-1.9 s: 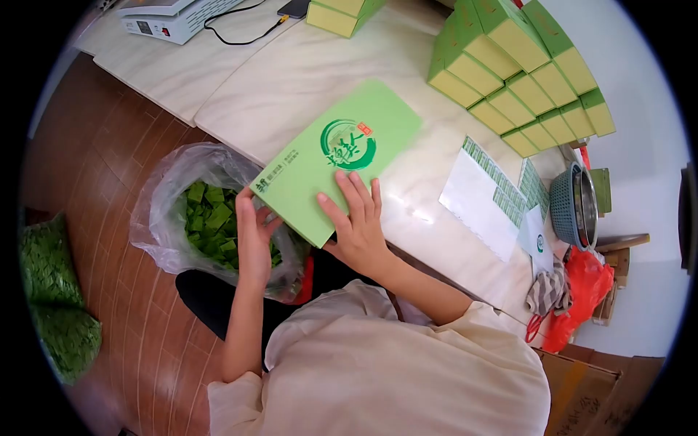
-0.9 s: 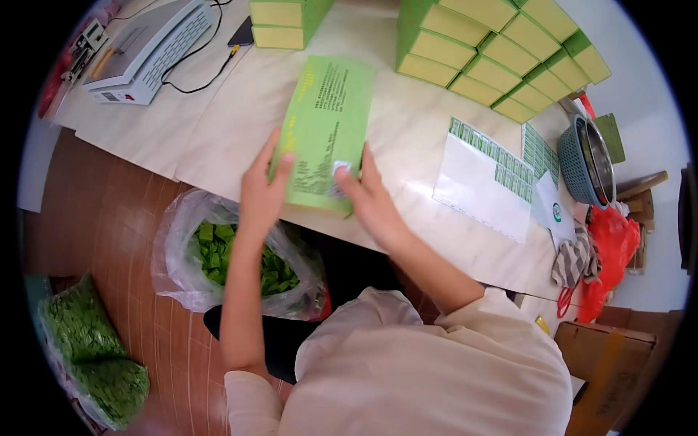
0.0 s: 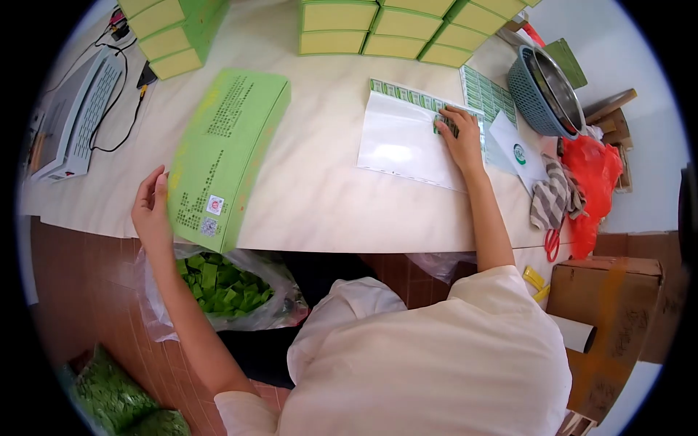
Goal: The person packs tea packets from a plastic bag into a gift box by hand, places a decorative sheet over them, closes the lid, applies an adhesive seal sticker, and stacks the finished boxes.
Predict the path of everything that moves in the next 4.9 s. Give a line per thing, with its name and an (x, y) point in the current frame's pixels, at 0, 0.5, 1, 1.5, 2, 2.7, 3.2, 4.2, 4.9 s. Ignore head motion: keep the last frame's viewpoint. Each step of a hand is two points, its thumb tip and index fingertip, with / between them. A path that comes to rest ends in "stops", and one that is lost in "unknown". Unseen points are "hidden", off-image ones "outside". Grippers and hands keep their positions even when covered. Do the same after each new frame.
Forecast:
green tea gift box: (229, 155) (229, 155) (229, 155) (219, 162) (217, 162) (214, 162) (210, 160) (172, 184) (178, 125)
small green and white seal sticker: (442, 126) (445, 122) (431, 101) (206, 194) (209, 191) (207, 193) (207, 192) (194, 200) (191, 143)
white backing sheet with green stickers: (414, 135) (410, 134) (400, 122) (399, 131) stops
left hand: (160, 176)/(161, 168) (157, 181)/(158, 174) (180, 213)/(167, 201) (231, 225)/(205, 208) unknown
right hand: (437, 125)/(443, 109) (451, 117)/(450, 115) (438, 95)/(438, 98) (216, 173)/(222, 167) (219, 172)/(225, 166) (220, 172)/(227, 165) (222, 170)/(229, 163) (299, 166)/(298, 151) (273, 172)/(283, 93)

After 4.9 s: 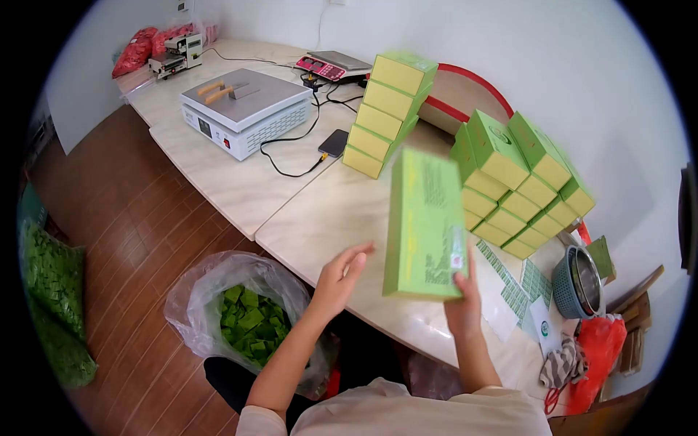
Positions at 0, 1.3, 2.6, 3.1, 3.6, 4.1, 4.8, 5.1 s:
green tea gift box: (428, 223) (411, 49) (411, 49) (411, 49) (411, 49) (411, 49) (411, 49) hidden
green tea gift box: (498, 149) (539, 151) (369, 274) (374, 286) (390, 281) (372, 263) (368, 236) (368, 236)
left hand: (362, 256)/(368, 245) (359, 268)/(360, 258) (310, 272)/(306, 257) (307, 255)/(316, 251) (325, 263)/(321, 246) (314, 219)/(319, 227) (228, 408)/(212, 404) (225, 395)/(207, 389)
right hand: (461, 270)/(464, 240) (483, 120)/(501, 122) (425, 263)/(430, 253) (431, 274)/(441, 270) (471, 255)/(462, 242) (420, 274)/(417, 276) (293, 320)/(284, 316) (271, 342)/(269, 331)

